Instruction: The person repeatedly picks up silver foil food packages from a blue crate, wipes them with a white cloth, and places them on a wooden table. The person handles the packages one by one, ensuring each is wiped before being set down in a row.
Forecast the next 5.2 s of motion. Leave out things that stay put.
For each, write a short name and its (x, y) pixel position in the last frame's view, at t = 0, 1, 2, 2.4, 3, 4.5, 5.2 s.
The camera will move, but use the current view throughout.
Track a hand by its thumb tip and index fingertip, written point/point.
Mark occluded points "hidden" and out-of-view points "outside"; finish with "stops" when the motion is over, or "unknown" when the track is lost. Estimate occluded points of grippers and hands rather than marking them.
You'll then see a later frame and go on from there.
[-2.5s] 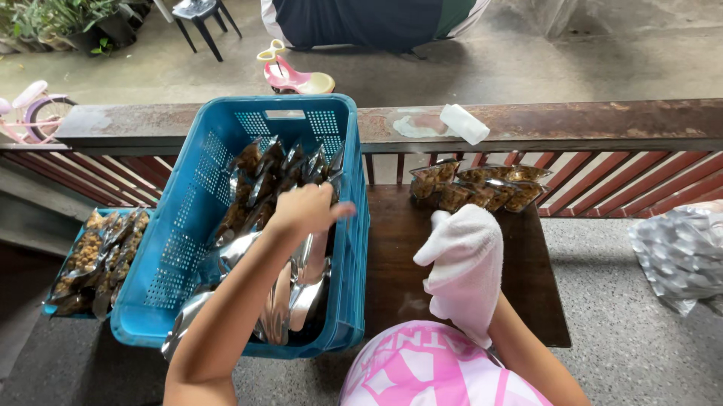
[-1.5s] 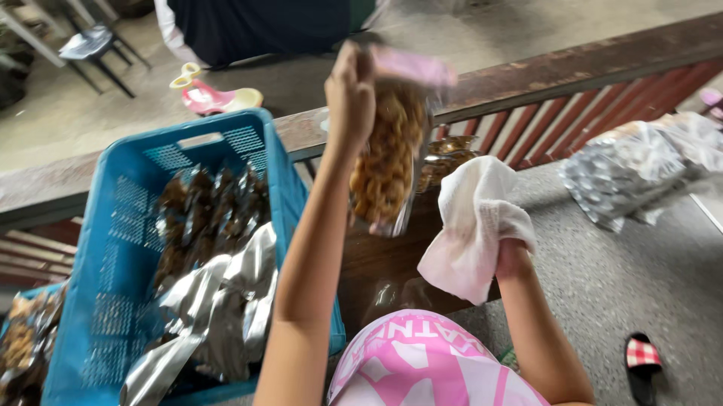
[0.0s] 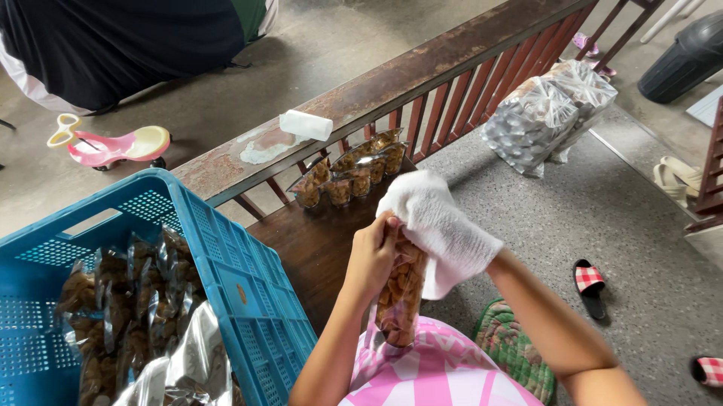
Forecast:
white cloth: (438, 229) (466, 229) (450, 231) (450, 225) (462, 239) (408, 245) (411, 278)
silver foil snack pouch: (401, 284) (400, 281) (398, 290) (402, 291) (399, 273) (370, 210) (352, 217)
left hand: (395, 226)/(399, 226) (379, 212)/(396, 217) (389, 224)/(389, 231) (389, 230)/(392, 226) (373, 210)/(373, 215) (350, 234)/(396, 209) (332, 235)/(353, 234)
right hand: (405, 230)/(403, 212) (440, 226)/(440, 209) (421, 231)/(420, 215) (426, 230)/(424, 215) (434, 230)/(439, 218) (368, 240)/(377, 212) (376, 247)/(404, 212)

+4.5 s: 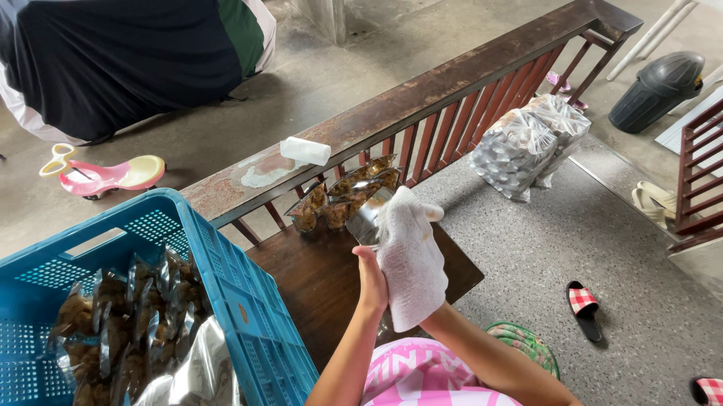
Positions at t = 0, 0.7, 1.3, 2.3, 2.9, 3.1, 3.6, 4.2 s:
white cloth: (410, 257) (415, 287) (419, 290) (431, 299) (408, 282) (417, 303) (426, 296) (362, 272)
silver foil snack pouch: (373, 226) (356, 232) (349, 237) (382, 229) (362, 223) (347, 241) (400, 260) (321, 241)
left hand: (354, 249)/(397, 226) (337, 251)/(356, 251) (308, 252)/(335, 236) (342, 234)/(370, 210) (338, 236)/(356, 216) (314, 229)/(317, 214) (386, 250)/(392, 242) (313, 235)/(312, 229)
right hand: (372, 254)/(380, 227) (381, 260)/(405, 225) (380, 278)/(403, 233) (396, 311)/(400, 276) (377, 279)/(379, 263) (396, 313)/(393, 303) (415, 275)/(411, 251) (336, 248)/(335, 232)

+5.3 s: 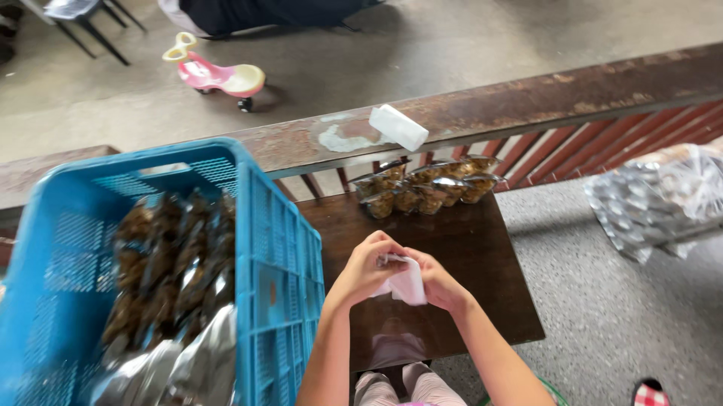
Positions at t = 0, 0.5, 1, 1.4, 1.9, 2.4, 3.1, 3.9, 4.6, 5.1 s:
white cloth: (402, 280) (378, 318) (325, 318) (334, 327) (353, 281) (431, 380) (421, 338) (404, 352) (412, 359) (461, 327)
silver foil snack pouch: hidden (150, 397) (151, 394) (141, 405) outside outside outside outside outside (367, 388)
left hand: (406, 268)/(405, 255) (246, 334)/(208, 309) (207, 392)/(200, 336) (198, 370)/(194, 381) outside (369, 310)/(361, 304) (380, 318)/(387, 303) (363, 319)/(371, 314) (375, 333)/(385, 312) (362, 300)/(360, 305)
right hand: (406, 272)/(393, 261) (355, 298)/(345, 268) (296, 319)/(291, 281) (312, 310)/(310, 276) (375, 288)/(349, 276) (412, 340)/(383, 329) (394, 343)/(402, 320) (394, 367)/(384, 327) (399, 363)/(392, 315) (441, 331)/(444, 291)

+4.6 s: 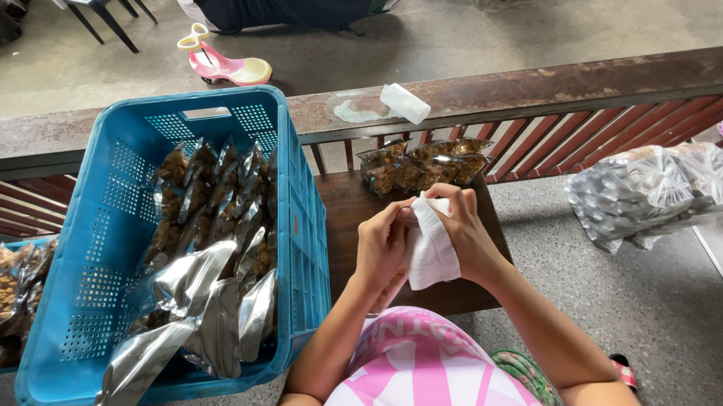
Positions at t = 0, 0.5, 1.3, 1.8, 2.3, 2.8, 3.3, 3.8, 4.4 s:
white cloth: (432, 242) (469, 220) (460, 249) (458, 248) (478, 246) (462, 207) (458, 200) (455, 224) (453, 234)
silver foil snack pouch: (395, 268) (400, 248) (407, 260) (415, 252) (455, 222) (457, 170) (446, 164) (441, 166) (413, 166)
left hand: (406, 215)/(415, 197) (392, 199)/(390, 206) (416, 194)/(412, 198) (425, 186)/(420, 192) (429, 149)/(417, 138) (424, 183)/(466, 168) (418, 190)/(453, 170) (429, 180)/(442, 165) (371, 169)/(385, 163)
right hand: (420, 249)/(417, 208) (453, 224)/(456, 194) (461, 237)/(460, 213) (461, 239)/(472, 218) (475, 211)/(465, 198) (436, 219)/(454, 183) (432, 200)/(462, 175) (430, 222)/(458, 191) (444, 240)/(477, 207)

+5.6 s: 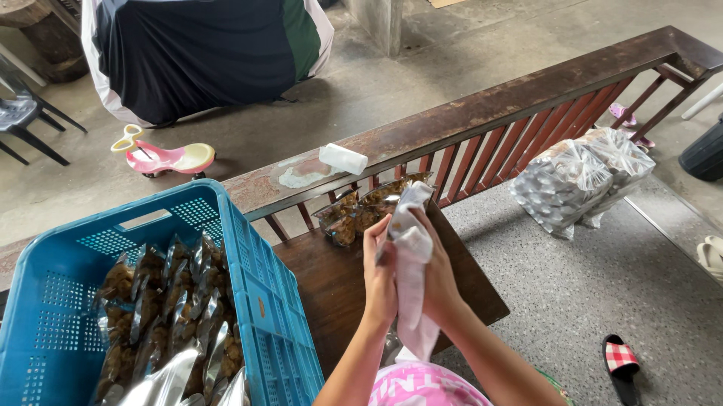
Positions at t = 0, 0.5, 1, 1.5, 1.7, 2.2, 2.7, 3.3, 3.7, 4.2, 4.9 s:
white cloth: (413, 276) (413, 289) (415, 307) (472, 317) (481, 297) (453, 248) (447, 254) (428, 273) (336, 284) (245, 353) (252, 355)
silver foil snack pouch: (398, 231) (399, 232) (388, 247) (440, 283) (436, 265) (422, 222) (417, 214) stops
silver foil snack pouch: (164, 380) (164, 380) (164, 380) (164, 380) (164, 380) (164, 380) (164, 380) (164, 380) (164, 380) outside outside
left hand: (388, 243)/(392, 218) (391, 237)/(393, 216) (365, 227)/(365, 212) (446, 261)/(456, 250) (437, 250)/(450, 235) (412, 220)/(422, 209) (426, 217)/(422, 200) (419, 245)/(428, 225) (271, 305)/(236, 278) outside/(129, 404) outside/(184, 339)
right hand: (398, 255)/(406, 221) (398, 280)/(402, 256) (409, 310)/(416, 275) (457, 293)/(452, 268) (448, 264)/(452, 249) (428, 201)/(434, 186) (438, 217)/(446, 210) (425, 279)/(410, 273) (306, 302)/(293, 258) (177, 392)/(153, 339) (189, 385)/(170, 327)

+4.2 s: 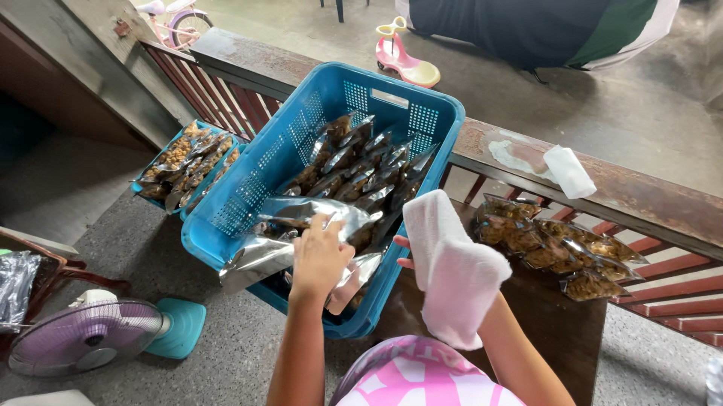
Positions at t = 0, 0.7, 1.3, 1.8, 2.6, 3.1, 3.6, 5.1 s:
white cloth: (452, 268) (449, 273) (490, 298) (554, 338) outside (708, 394) outside outside
silver foil snack pouch: (314, 214) (306, 212) (340, 204) (468, 303) (547, 366) (551, 377) (555, 368) (550, 350)
left hand: (343, 245)/(339, 222) (340, 245)/(373, 211) (360, 223)/(383, 189) (487, 322)/(493, 251) (620, 321)/(613, 310) (618, 337)/(630, 332) (617, 319)/(632, 322) (600, 301)/(612, 302)
right hand: (399, 249)/(404, 204) (402, 251)/(414, 204) (445, 288)/(462, 235) (495, 327)/(523, 265) (668, 385)/(671, 363) (646, 341)/(650, 321) (665, 369)/(678, 361) (668, 350)/(687, 333)

